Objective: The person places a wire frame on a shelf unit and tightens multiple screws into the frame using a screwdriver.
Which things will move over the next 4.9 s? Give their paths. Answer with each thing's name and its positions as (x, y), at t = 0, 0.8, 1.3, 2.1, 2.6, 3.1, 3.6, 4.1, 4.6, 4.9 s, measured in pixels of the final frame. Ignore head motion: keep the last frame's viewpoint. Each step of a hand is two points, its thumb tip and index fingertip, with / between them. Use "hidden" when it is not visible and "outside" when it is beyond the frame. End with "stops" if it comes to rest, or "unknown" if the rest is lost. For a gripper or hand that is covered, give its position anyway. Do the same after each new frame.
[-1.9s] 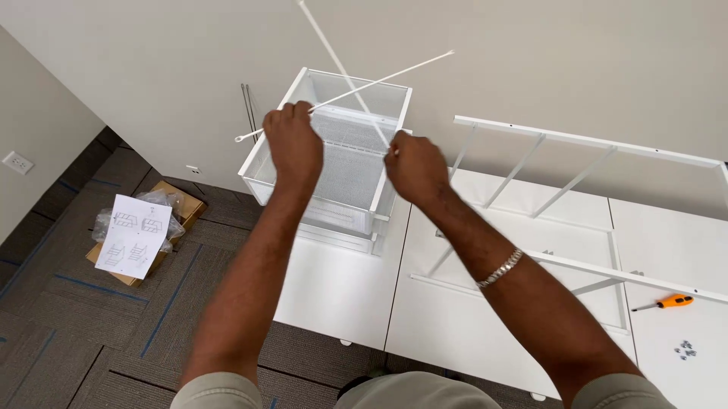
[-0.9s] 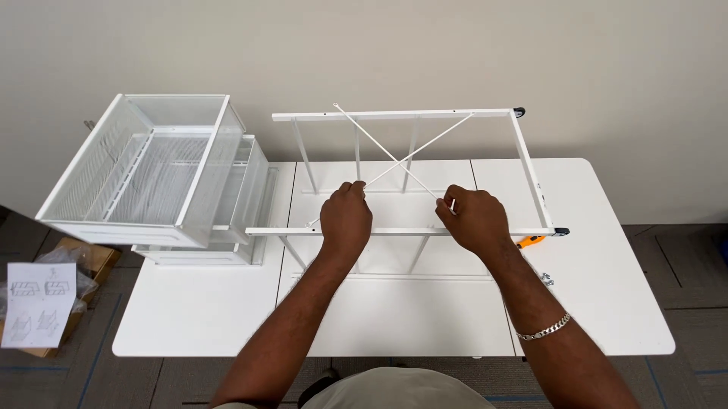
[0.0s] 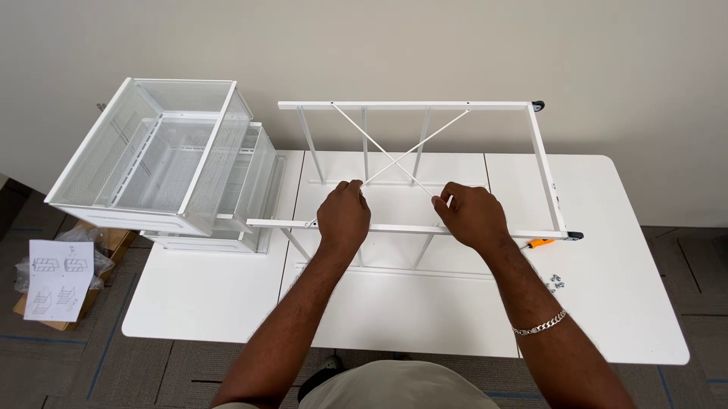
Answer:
white X-shaped wire brace: (395, 161) (400, 164) (387, 162) (390, 166) (398, 160) (384, 161) stops
small silver screw: hidden hidden hidden (559, 282) (487, 311) (316, 223) stops
left hand: (357, 197)/(359, 188) (344, 186)/(339, 170) (305, 218)/(308, 211) (301, 233)/(312, 222) (313, 230)/(318, 216) (316, 229)/(315, 208) (317, 228)/(310, 201) (318, 229)/(319, 218) (314, 228)/(313, 214) (314, 228)/(313, 212)
right hand: (439, 201)/(444, 207) (615, 244)/(610, 245) (567, 294)/(557, 287) (570, 282)/(569, 276) (488, 315)/(485, 307) (323, 227)/(317, 222) (321, 224)/(310, 224) stops

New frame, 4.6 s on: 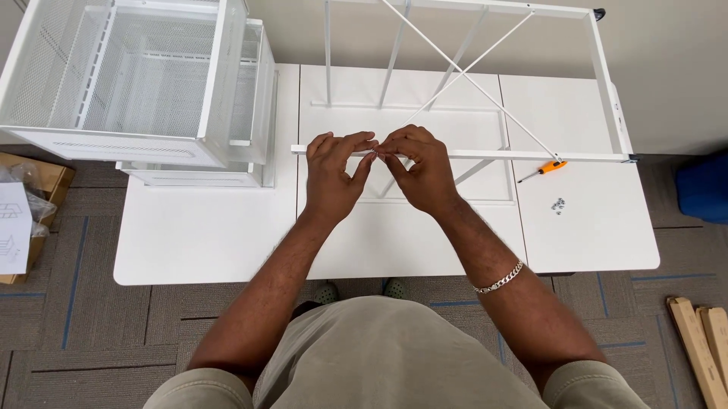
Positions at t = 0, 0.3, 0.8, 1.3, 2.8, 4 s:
white X-shaped wire brace: (462, 73) (469, 73) (477, 69) (514, 57) (552, 51) (458, 76)
orange-handled screwdriver: (547, 168) (547, 168) (547, 168) (547, 168) (556, 198) (410, 111)
left hand: (371, 155)/(374, 137) (371, 155)/(374, 135) (374, 150)/(375, 134) (373, 151)/(372, 138) (371, 152)/(360, 142) (374, 153)/(367, 139)
right hand: (384, 152)/(377, 153) (383, 152)/(375, 154) (390, 150)/(378, 141) (460, 239)/(456, 236) (559, 191)/(568, 181) (415, 115)/(425, 79)

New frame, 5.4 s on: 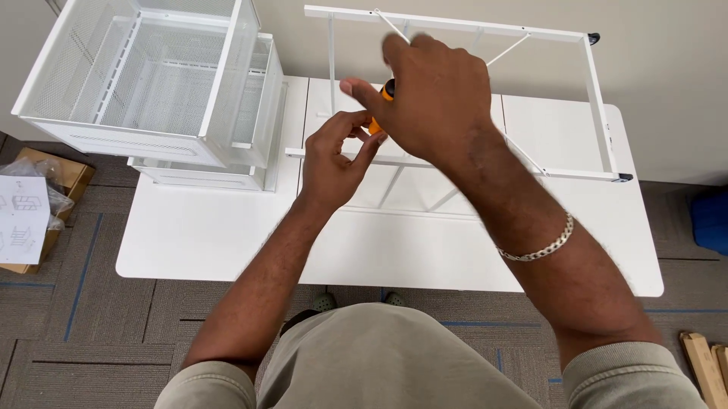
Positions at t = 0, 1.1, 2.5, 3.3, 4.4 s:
orange-handled screwdriver: (381, 111) (363, 108) stops
left hand: (382, 134)/(376, 122) (369, 128)/(356, 106) (366, 124)/(357, 97) (377, 130)/(365, 102) (363, 127)/(360, 98)
right hand: (348, 83)/(403, 79) (340, 92)/(379, 86) (339, 92)/(376, 82) (345, 100)/(361, 87) (360, 94)/(350, 83)

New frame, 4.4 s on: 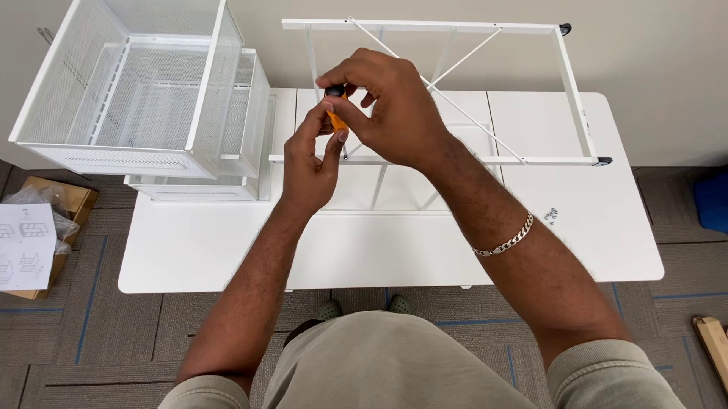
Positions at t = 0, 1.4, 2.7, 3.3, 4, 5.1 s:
orange-handled screwdriver: (337, 114) (601, 244) (665, 160) (549, 168) (538, 157) (572, 148)
small silver screw: hidden hidden (644, 137) (518, 162) (510, 161) (512, 162)
left hand: (341, 130)/(336, 103) (512, 176)/(516, 160) (507, 168)/(508, 161) (505, 167)/(508, 162) (504, 162)/(509, 159) (510, 165)/(511, 158)
right hand: (331, 99)/(320, 89) (599, 211)/(598, 209) (640, 141)/(652, 134) (529, 168)/(524, 160) (520, 166)/(519, 158) (542, 152)/(550, 148)

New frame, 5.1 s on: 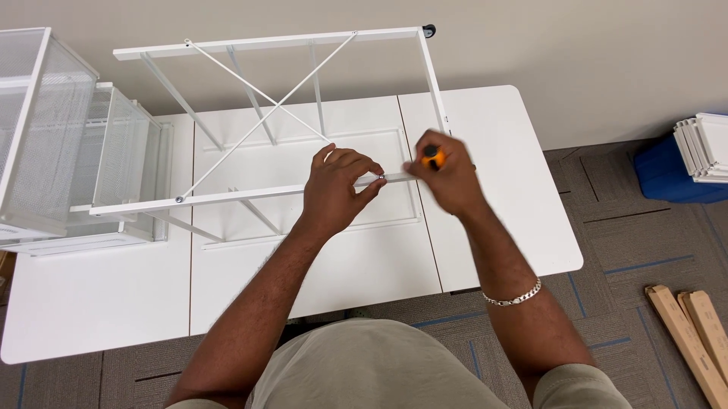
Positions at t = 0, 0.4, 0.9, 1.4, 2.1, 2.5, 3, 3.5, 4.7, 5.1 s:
orange-handled screwdriver: (433, 158) (446, 125) (414, 130) (408, 130) (398, 132) (400, 137) (390, 141) (387, 142) (392, 131) (378, 130)
left hand: (380, 181)/(380, 174) (382, 179)/(379, 178) (379, 181)/(381, 172) (378, 180)/(381, 172) (379, 181)/(381, 170) (377, 181)/(380, 169) (378, 178)/(379, 170) (371, 181)/(379, 170) (394, 154)/(391, 136) (373, 137)/(390, 127)
right hand: (407, 165)/(413, 161) (447, 113)/(457, 87) (410, 121)/(416, 100) (403, 124)/(408, 102) (384, 115)/(394, 87) (401, 124)/(384, 105) (377, 136)/(382, 120) (386, 128)/(354, 93) (378, 113)/(386, 97) (394, 110)/(370, 93)

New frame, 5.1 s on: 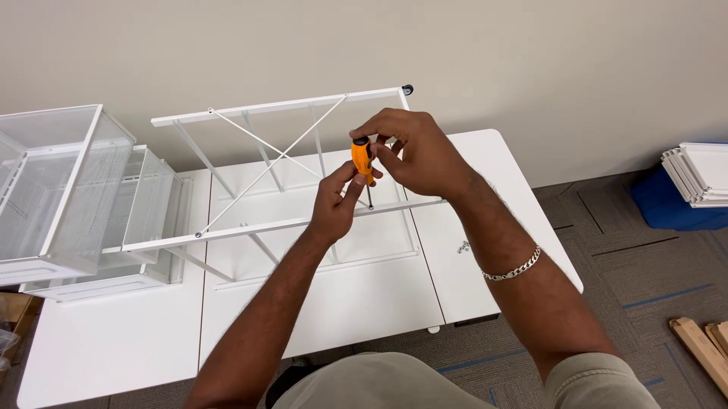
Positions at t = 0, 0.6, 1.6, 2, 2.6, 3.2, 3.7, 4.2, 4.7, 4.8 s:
orange-handled screwdriver: (364, 166) (377, 169) (365, 167) (367, 166) (362, 170) (369, 169) (368, 169) (373, 169) (377, 156) (366, 152)
left hand: (362, 173)/(376, 164) (368, 177)/(374, 166) (365, 175)/(374, 161) (365, 178)/(371, 156) (372, 181)/(370, 158) (378, 184)/(367, 161) (374, 186)/(364, 160) (369, 183)/(375, 162) (352, 195)/(348, 166) (334, 201)/(330, 174)
right hand: (374, 149)/(354, 136) (366, 153)/(358, 141) (362, 155)/(355, 138) (367, 149)/(356, 137) (359, 163)/(354, 143) (360, 162)/(362, 143) (360, 162)/(367, 141) (365, 160)/(362, 139) (362, 142)/(373, 121) (355, 137)/(365, 110)

